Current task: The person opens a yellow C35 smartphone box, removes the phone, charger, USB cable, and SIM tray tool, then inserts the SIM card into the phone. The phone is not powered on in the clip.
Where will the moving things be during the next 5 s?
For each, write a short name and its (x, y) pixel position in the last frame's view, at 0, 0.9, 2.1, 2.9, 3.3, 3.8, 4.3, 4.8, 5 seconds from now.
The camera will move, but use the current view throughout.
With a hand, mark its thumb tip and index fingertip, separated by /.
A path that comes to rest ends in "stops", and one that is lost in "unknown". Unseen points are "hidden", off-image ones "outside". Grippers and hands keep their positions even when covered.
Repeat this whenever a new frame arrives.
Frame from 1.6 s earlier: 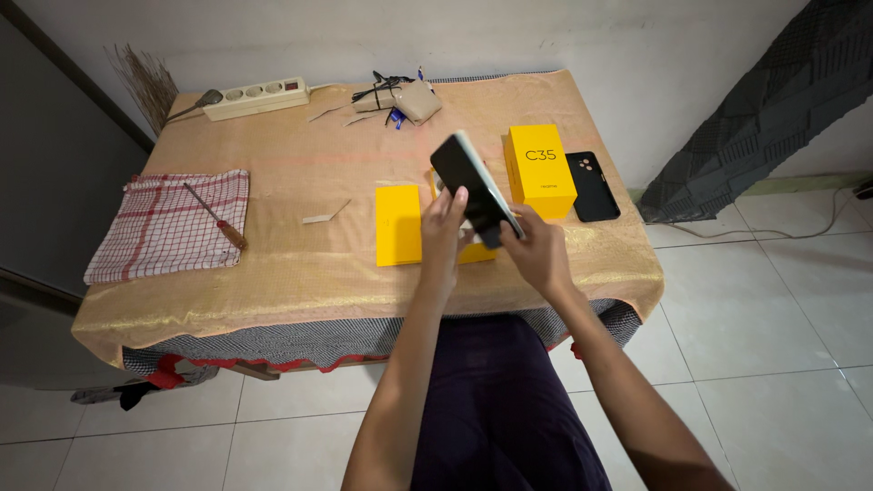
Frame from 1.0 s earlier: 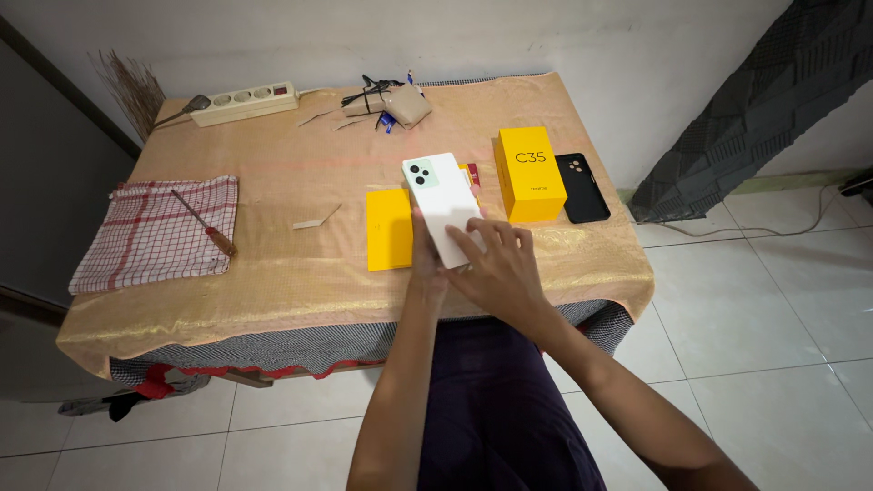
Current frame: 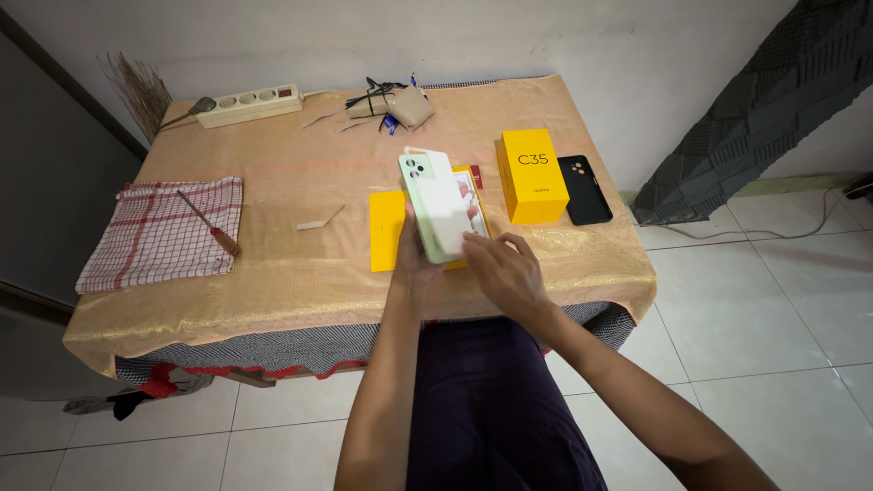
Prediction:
light green smartphone: (432, 207) (432, 212) (308, 261) (333, 245) (389, 213) (477, 202) (517, 214) (547, 259) (542, 261)
white phone back cover sheet: (452, 205) (477, 193) (353, 242) (345, 232) stops
left hand: (402, 203)/(446, 183) (401, 208)/(441, 203) (258, 258)/(309, 225) (286, 237)/(335, 213) (378, 203)/(400, 206) (453, 187)/(464, 191) (499, 221)/(505, 220) (531, 262)/(539, 263) (528, 262)/(535, 265)
right hand: (467, 255)/(469, 245) (504, 236)/(496, 239) (359, 267)/(357, 269) (372, 255)/(359, 265) (401, 225)/(404, 196) (492, 220)/(499, 199) (538, 228)/(531, 215) (572, 269)/(562, 262) (566, 269)/(556, 264)

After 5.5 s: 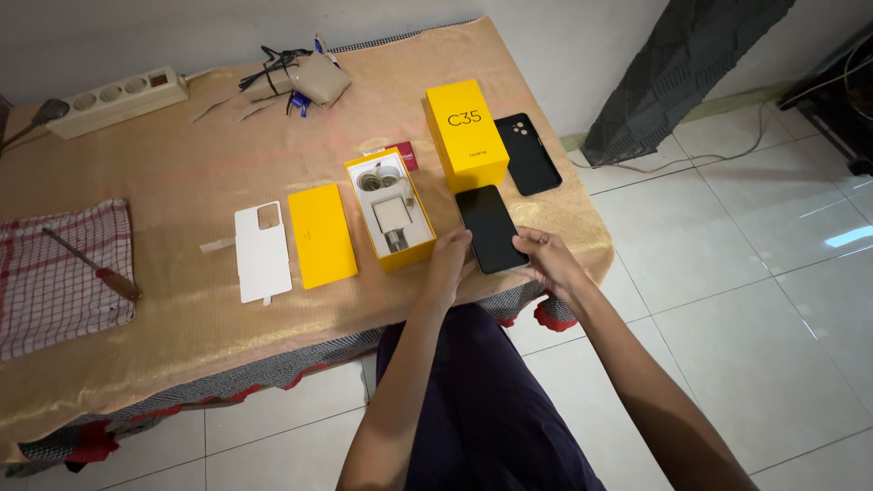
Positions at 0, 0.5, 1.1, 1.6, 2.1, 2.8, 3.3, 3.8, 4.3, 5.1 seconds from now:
light green smartphone: (492, 229) (489, 215) stops
white charger plug: (391, 218) (391, 218) (391, 218) (391, 218) (391, 218) (391, 218) (391, 218) (391, 218) (399, 204) (395, 198)
left hand: (467, 234)/(475, 227) (487, 226)/(473, 218) (501, 234)/(472, 217) (362, 206)/(347, 180) (370, 211)/(350, 185) (369, 209)/(351, 185) (371, 213)/(352, 188) (378, 212)/(357, 188) (372, 191)/(370, 182) (375, 197)/(375, 181)
right hand: (516, 238)/(506, 235) (510, 223)/(515, 210) (502, 223)/(512, 205) (409, 208)/(403, 189) (393, 216)/(382, 193) (390, 230)/(399, 215) (392, 235)/(405, 234) (394, 232)/(405, 227) (393, 230)/(404, 227) (391, 226)/(402, 223)

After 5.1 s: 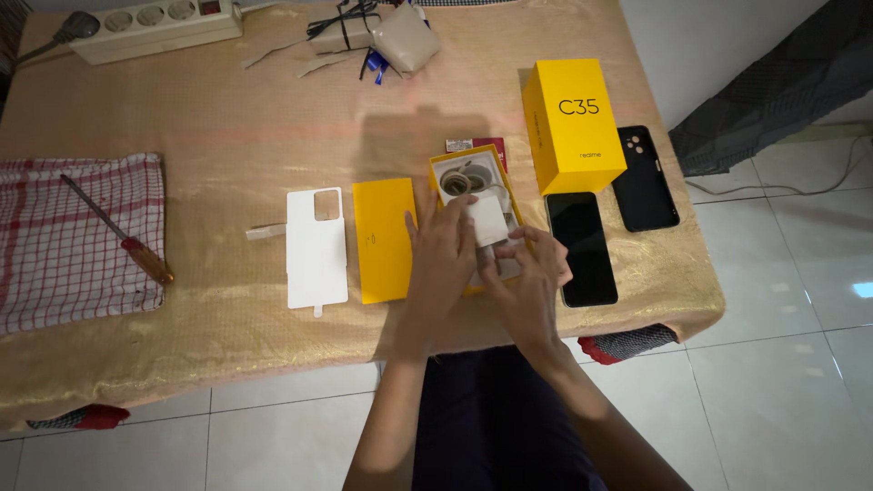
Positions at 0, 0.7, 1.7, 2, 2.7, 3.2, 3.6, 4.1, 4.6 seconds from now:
white charger plug: (487, 221) (509, 201) (551, 241) (575, 251) (630, 282) (634, 275) (610, 269) (558, 336) (452, 274)
left hand: (469, 221)/(471, 199) (508, 222)/(499, 173) (548, 294)/(531, 223) (566, 300)/(551, 225) (629, 318)/(599, 215) (555, 255)/(605, 226) (532, 240)/(598, 215) (504, 286)/(567, 252) (444, 272)/(455, 245)
right hand: (482, 259)/(494, 256) (508, 255)/(518, 241) (574, 283)/(566, 223) (599, 301)/(596, 234) (628, 341)/(708, 315) (665, 337)/(770, 310) (647, 330)/(716, 314) (564, 407)/(568, 420) (500, 368)/(498, 329)

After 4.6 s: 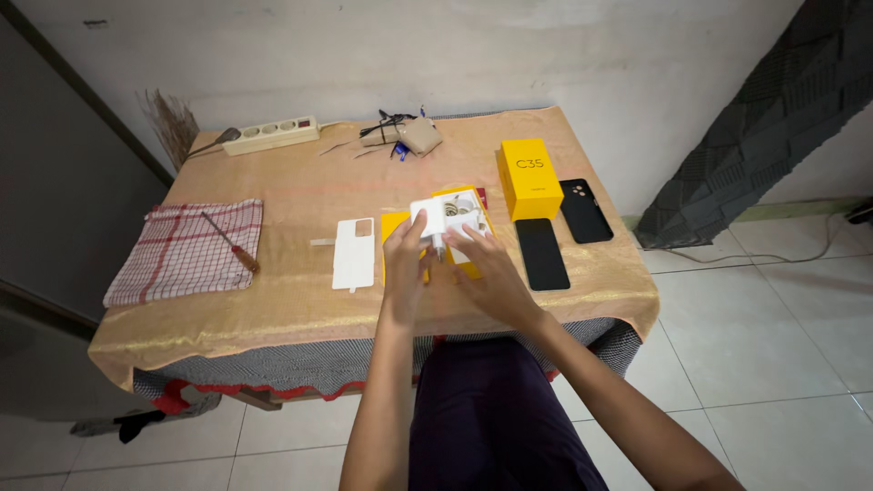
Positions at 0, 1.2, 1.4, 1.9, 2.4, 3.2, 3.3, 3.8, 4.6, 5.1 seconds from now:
white charger plug: (428, 221) (354, 255) stops
white USB cable: (458, 206) (451, 206) (451, 206) (452, 205) (457, 199) (464, 158) (459, 155) (451, 156) (465, 148) (471, 135)
left hand: (422, 214)/(433, 214) (344, 250)/(341, 261) (343, 250)/(337, 260) (374, 229)/(363, 221) (451, 212)/(451, 200) (461, 155)/(463, 151) (457, 142)/(463, 141) (442, 134)/(452, 132) (461, 191)/(454, 175) (456, 210)/(454, 204)
right hand: (455, 269)/(449, 238) (479, 225)/(482, 218) (478, 221)/(479, 212) (471, 220)/(487, 207) (477, 194)/(487, 195) (502, 119)/(510, 102) (498, 132)/(512, 108) (464, 194)/(464, 193) (471, 128)/(468, 134) (483, 97)/(479, 108)

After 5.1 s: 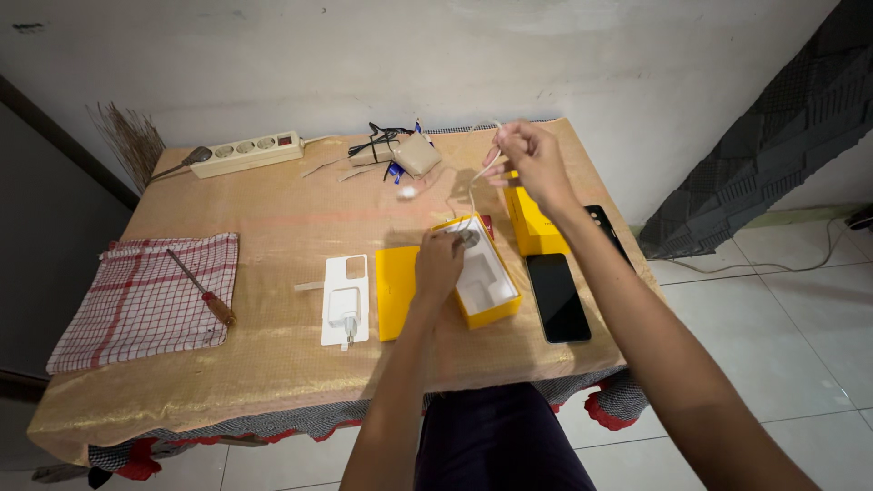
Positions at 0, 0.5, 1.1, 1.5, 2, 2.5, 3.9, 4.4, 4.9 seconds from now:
white USB cable: (483, 169) (498, 143) (487, 131) (468, 102) (546, 49) (549, 107) (557, 140) (518, 152) (394, 175)
left hand: (462, 247)/(459, 239) (470, 241)/(464, 245) (463, 194)/(467, 197) (483, 152)/(487, 155) (519, 77)/(532, 97) (539, 122)/(545, 142) (480, 285)/(496, 291) (431, 234)/(453, 223) (297, 206)/(309, 193)
right hand: (501, 132)/(496, 143) (534, 95)/(527, 104) (594, 41)/(582, 63) (638, 40)/(630, 44) (623, 64)/(621, 80) (563, 90)/(569, 99) unknown

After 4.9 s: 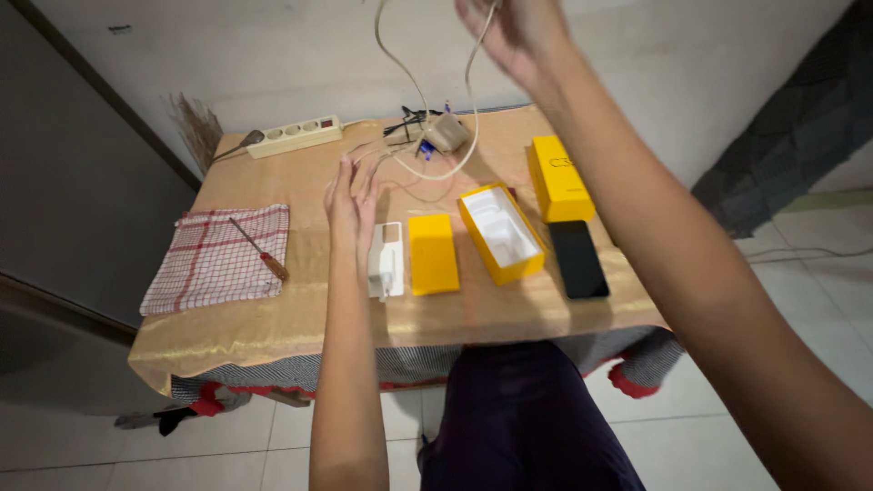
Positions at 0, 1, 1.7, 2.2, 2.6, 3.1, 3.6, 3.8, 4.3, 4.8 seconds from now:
white USB cable: (426, 136) (406, 206) (385, 200) stops
left hand: (346, 166)/(354, 159) (351, 199)/(352, 201) (409, 263)/(408, 250) (424, 302)/(413, 274) (422, 300)/(412, 275) (421, 298)/(413, 275) (425, 299)/(415, 275) (425, 298)/(416, 276) (426, 297)/(418, 276) (432, 295)/(424, 275)
right hand: outside (444, 169)/(441, 164) (430, 253)/(433, 229) (433, 303)/(429, 273) (433, 298)/(432, 275) (436, 289)/(441, 269) (447, 288)/(449, 277) (456, 294)/(450, 277) (455, 292)/(454, 287) (443, 286)/(444, 280)

